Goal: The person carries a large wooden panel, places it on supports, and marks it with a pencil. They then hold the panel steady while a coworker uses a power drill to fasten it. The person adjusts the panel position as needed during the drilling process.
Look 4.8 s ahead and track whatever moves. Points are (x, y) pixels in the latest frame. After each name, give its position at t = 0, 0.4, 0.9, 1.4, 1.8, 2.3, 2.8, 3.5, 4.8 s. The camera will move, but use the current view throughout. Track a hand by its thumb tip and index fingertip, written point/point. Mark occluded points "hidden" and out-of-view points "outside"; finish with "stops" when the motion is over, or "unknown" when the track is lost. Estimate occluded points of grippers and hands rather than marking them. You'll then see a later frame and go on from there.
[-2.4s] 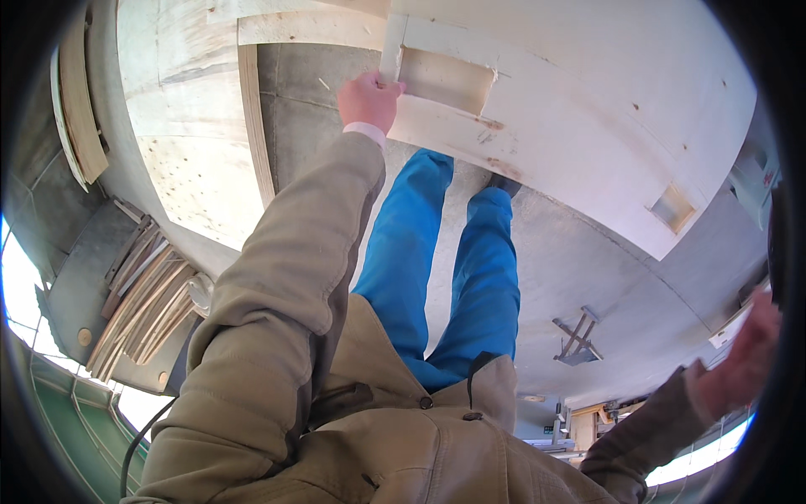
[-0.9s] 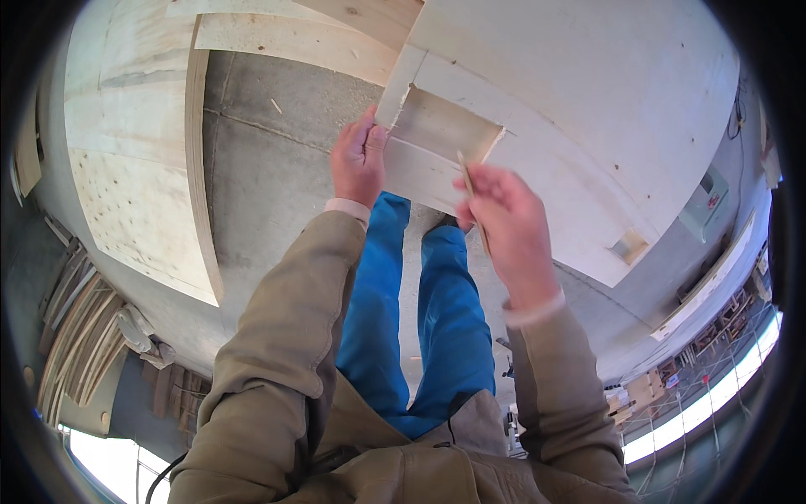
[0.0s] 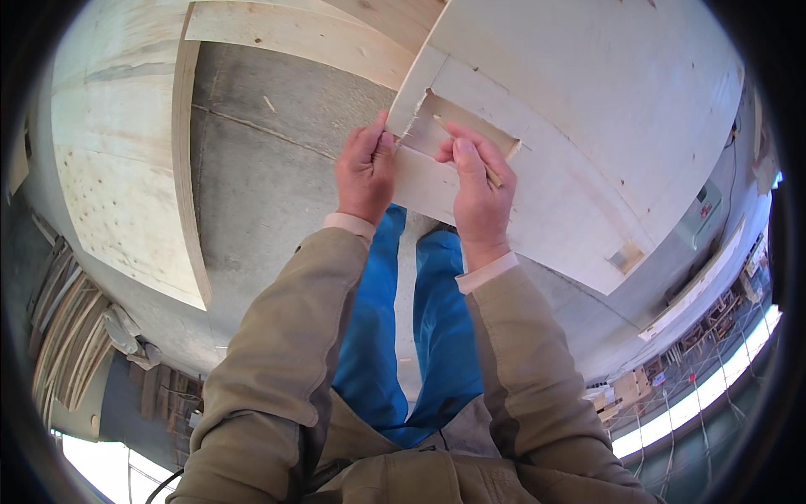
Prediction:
wooden pencil: (469, 151) (449, 138) (433, 168) (443, 179) (454, 145) (482, 169) (484, 188) (498, 195) (623, 253)
left hand: (389, 137)/(389, 115) (386, 136)/(386, 115) (384, 136)/(385, 116) (383, 135)/(384, 114) (384, 135)/(385, 115) (384, 134)/(385, 114) (384, 133)/(386, 113) (383, 133)/(386, 112) (316, 121)/(311, 107)
right hand: (459, 144)/(451, 129) (437, 134)/(439, 112) (418, 157)/(419, 142) (427, 168)/(427, 154) (439, 140)/(439, 123) (472, 153)/(472, 136) (467, 175)/(466, 164) (494, 186)/(490, 185) (628, 259)/(624, 251)

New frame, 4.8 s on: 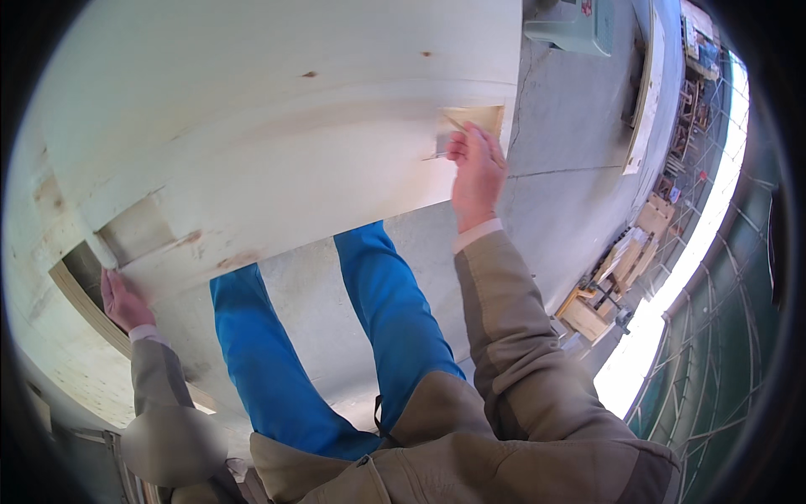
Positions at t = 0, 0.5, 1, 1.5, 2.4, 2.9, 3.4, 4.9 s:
wooden pencil: (463, 130) (460, 174) (490, 144) (499, 142) (465, 150) (502, 126) outside hidden
left hand: (109, 274)/(106, 262) (96, 280)/(92, 273) (96, 283)/(93, 277) (99, 286)/(95, 281) (98, 284)/(94, 280) (111, 280)/(109, 270) (137, 276)/(134, 264) outside
right hand: (476, 131)/(465, 125) (448, 163)/(437, 163) (480, 140)/(474, 146) (493, 139)/(494, 140) (457, 132)/(454, 122) (478, 124)/(480, 106) (374, 11)/outside unknown

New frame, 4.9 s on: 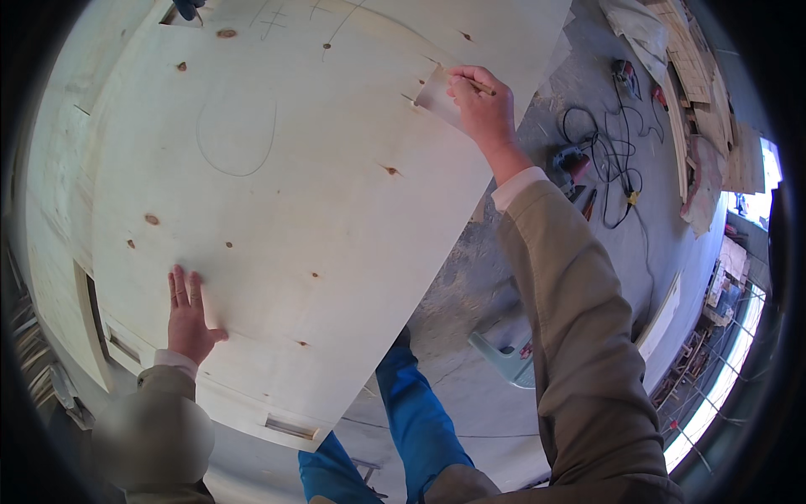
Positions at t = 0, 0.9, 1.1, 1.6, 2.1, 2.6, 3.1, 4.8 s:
wooden pencil: (469, 81) (492, 114) (488, 126) (488, 114) (439, 76) (486, 74) (468, 91) outside
right hand: (455, 80)/(452, 74) (493, 116)/(497, 117) (485, 129)/(492, 130) (479, 114)/(488, 121) (426, 75)/(428, 89) (469, 68)/(462, 65) (445, 84)/(437, 80) outside

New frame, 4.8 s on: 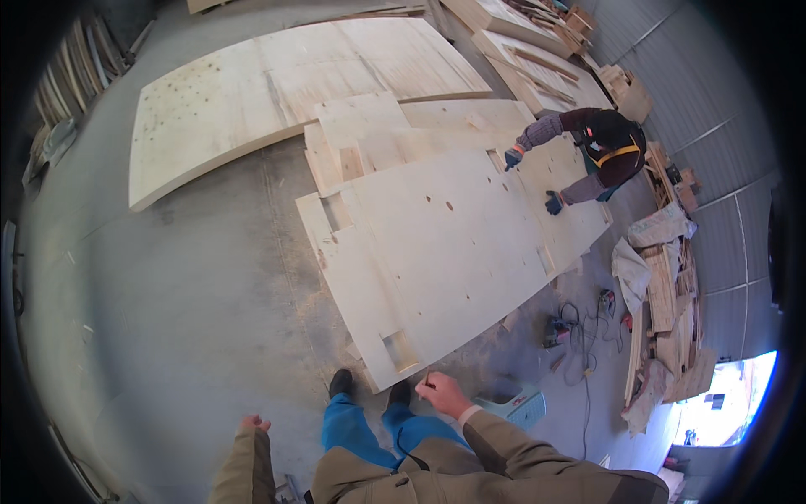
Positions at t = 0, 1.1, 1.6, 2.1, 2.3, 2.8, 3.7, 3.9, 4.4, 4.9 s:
plywood template with rectangular cutouts: (460, 236) (460, 236) (460, 236) (460, 236) (460, 236) (460, 236) (460, 236) (430, 250) (449, 226) (447, 197)
left hand: (270, 425)/(259, 418) (278, 401)/(271, 391) (239, 377)/(233, 365) (227, 362)/(224, 349) (246, 330)/(246, 317) (228, 311)/(228, 298) (286, 229)/(277, 230) (301, 218)/(298, 225) (304, 194)/(305, 200) (283, 170)/(284, 175)

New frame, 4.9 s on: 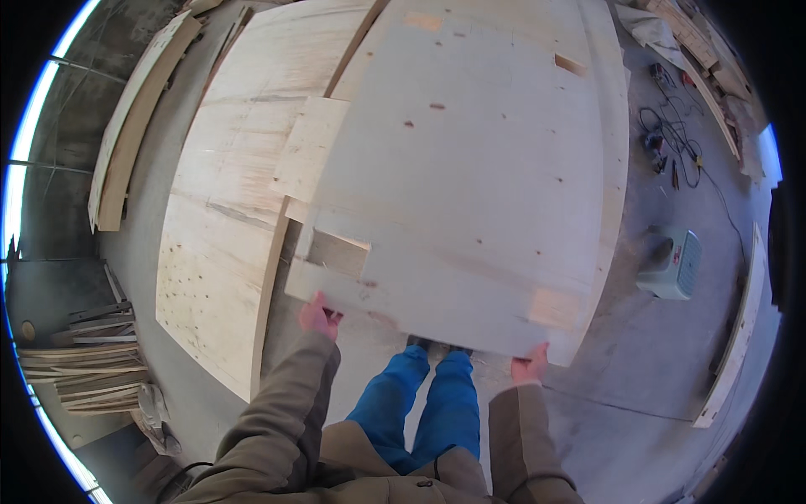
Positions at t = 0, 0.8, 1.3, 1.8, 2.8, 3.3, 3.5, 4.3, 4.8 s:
plywood template with rectangular cutouts: (472, 132) (288, 134) (284, 142) (346, 63) stops
left hand: (317, 294)/(322, 293) (227, 263)/(234, 262) (232, 314)/(238, 319) (279, 337)/(280, 339) (374, 330)/(373, 328) (396, 345)/(391, 347) (455, 380)/(447, 381) (589, 365)/(578, 359) (638, 287)/(627, 289)
right hand: (547, 343)/(536, 334) (373, 324)/(367, 321) (308, 284)/(307, 284) (341, 328)/(343, 330) outside (503, 476)/(505, 472) (555, 469)/(553, 468) (628, 450)/(626, 451) (694, 342)/(694, 341)

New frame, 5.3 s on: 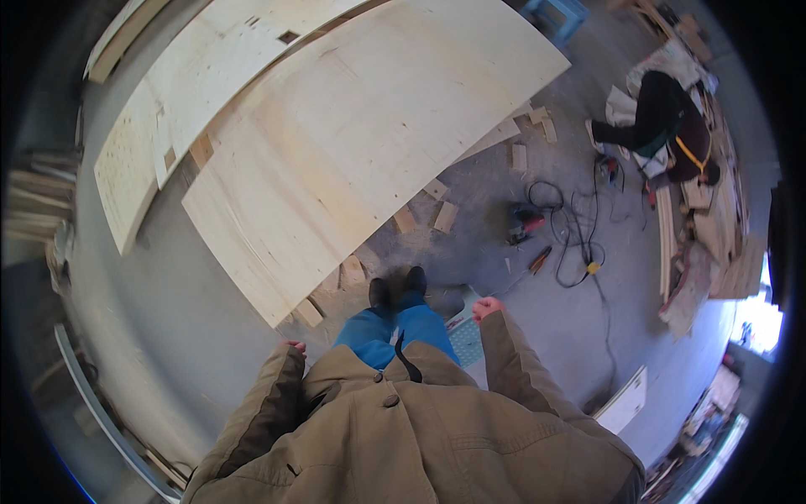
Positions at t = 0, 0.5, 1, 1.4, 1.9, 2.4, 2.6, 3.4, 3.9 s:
plain large plywood panel: (359, 132) (359, 132) (359, 132) (359, 132) (359, 132) (359, 132) (366, 116) (370, 115) (377, 112)
left hand: (303, 343)/(302, 345) (360, 318)/(358, 318) (388, 293)/(387, 294) (413, 273)/(412, 273) (397, 246)/(395, 241) (313, 275)/(316, 277) (303, 278)/(314, 281) (304, 267)/(306, 264) (299, 266)/(301, 264)
right hand: (474, 307)/(475, 305) (455, 298)/(459, 294) (443, 250)/(444, 247) (450, 247)/(450, 245) (439, 220)/(434, 211) (469, 169)/(469, 173) (461, 157)/(460, 162) (443, 149)/(443, 151) (443, 156)/(442, 156)

